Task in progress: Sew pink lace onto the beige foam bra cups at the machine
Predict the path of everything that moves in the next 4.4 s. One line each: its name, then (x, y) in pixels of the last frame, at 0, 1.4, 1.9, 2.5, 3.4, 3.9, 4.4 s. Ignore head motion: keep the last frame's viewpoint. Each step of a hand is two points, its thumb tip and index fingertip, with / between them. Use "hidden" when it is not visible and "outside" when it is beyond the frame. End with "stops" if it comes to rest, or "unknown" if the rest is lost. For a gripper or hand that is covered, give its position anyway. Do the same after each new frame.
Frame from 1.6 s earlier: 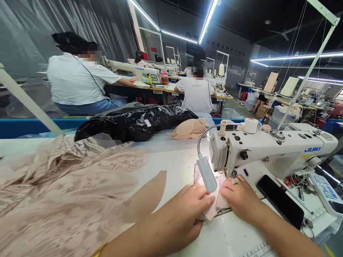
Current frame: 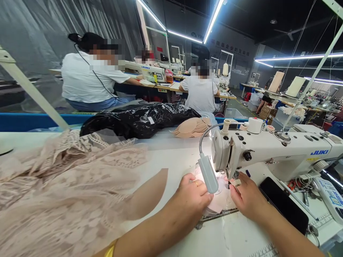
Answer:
pink lace-covered cup piece: (217, 196) (208, 189) (208, 180) (207, 165) (207, 165) hidden hidden
beige foam bra cup: (151, 193) (151, 193) (151, 193) (151, 193) (144, 236) outside (189, 211)
sheer pink lace piece: hidden hidden hidden outside outside outside (182, 195)
right hand: (234, 188)/(224, 185) (230, 196)/(220, 200) (232, 193)/(225, 198) (209, 230)/(198, 229) (188, 211)/(194, 218) (193, 232)/(188, 239) (208, 213)/(205, 219)

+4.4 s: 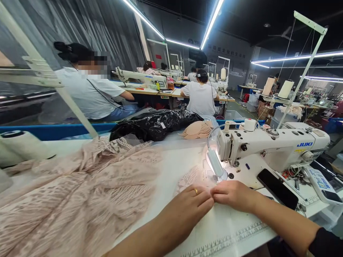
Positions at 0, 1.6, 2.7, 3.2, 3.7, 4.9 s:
beige foam bra cup: (199, 196) (209, 185) (207, 182) (197, 226) (204, 223) (206, 208)
sheer pink lace piece: (193, 184) (203, 179) (199, 175) (196, 206) (201, 212) (205, 201)
right hand: (214, 198)/(212, 204) (229, 186)/(224, 189) (219, 188)/(220, 188) (201, 237)/(196, 221) (225, 210)/(221, 189) (216, 226)/(222, 187)

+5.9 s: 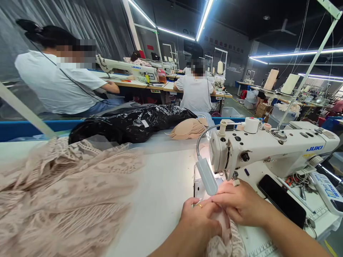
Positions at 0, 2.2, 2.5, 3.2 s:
beige foam bra cup: (220, 221) (213, 207) (212, 200) (210, 197)
sheer pink lace piece: (224, 236) (215, 218) (214, 209) (210, 199)
left hand: (214, 237)/(221, 220) (191, 211)/(201, 212) (195, 204)/(208, 206) (210, 217)/(202, 207)
right hand: (227, 201)/(218, 207) (233, 193)/(225, 200) (232, 187)/(227, 196) (222, 197)/(220, 206)

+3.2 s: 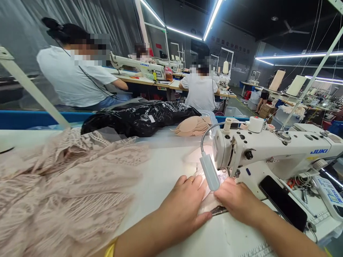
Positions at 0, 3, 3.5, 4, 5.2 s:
beige foam bra cup: (210, 194) (212, 194) (212, 192) (209, 183) (210, 189)
sheer pink lace piece: (210, 196) (209, 185) (209, 183) (206, 178) (199, 172)
right hand: (223, 195)/(220, 203) (232, 182)/(225, 184) (231, 183)/(225, 185) (227, 198)/(226, 208) (227, 189)/(222, 195)

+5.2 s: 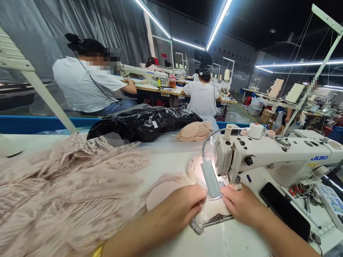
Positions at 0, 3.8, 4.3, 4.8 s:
stack of beige foam cups: (194, 132) (195, 131) (187, 152) (165, 205)
left hand: (198, 205)/(197, 213) (194, 140)/(193, 129) unknown

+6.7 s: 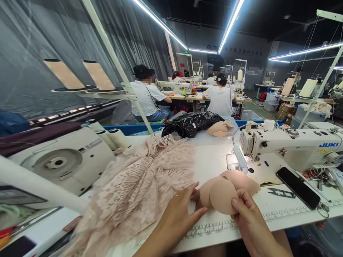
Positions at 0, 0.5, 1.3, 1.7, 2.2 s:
beige foam cup pieces: (219, 195) (217, 194) (198, 199) (190, 201) (197, 202)
left hand: (203, 205)/(198, 185) (202, 195)/(200, 196) (193, 207)/(192, 192) (176, 205)/(175, 193) (219, 178)/(228, 165)
right hand: (234, 197)/(234, 203) (224, 194)/(227, 200) (219, 192)/(209, 174) (253, 191)/(241, 193) (263, 178)/(258, 178)

